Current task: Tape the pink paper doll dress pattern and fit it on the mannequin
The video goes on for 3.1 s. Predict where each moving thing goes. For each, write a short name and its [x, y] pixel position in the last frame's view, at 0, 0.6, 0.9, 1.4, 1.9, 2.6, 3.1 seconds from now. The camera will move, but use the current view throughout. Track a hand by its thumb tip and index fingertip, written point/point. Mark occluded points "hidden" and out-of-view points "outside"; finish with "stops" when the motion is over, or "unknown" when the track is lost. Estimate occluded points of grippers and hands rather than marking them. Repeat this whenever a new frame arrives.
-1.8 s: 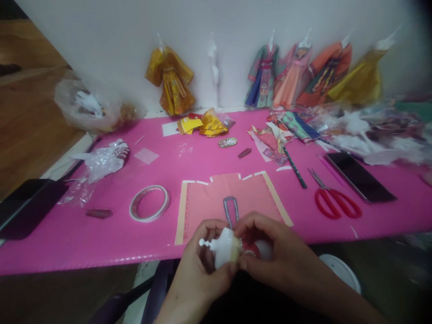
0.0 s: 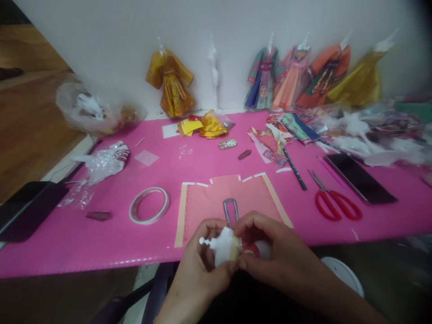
white doll mannequin with red and cream bodice: [230, 247] [231, 245] [228, 242] [225, 236] [225, 242] stops
left hand: [238, 261]/[228, 236] [237, 260]/[229, 231] [236, 252]/[224, 227] [235, 240]/[214, 216] [232, 250]/[215, 225] [235, 250]/[218, 224] [238, 250]/[218, 224]
right hand: [245, 260]/[236, 241] [246, 255]/[237, 236] [253, 244]/[249, 245] [261, 243]/[252, 259] [251, 239]/[241, 246] [249, 236]/[251, 248] [251, 237]/[250, 245]

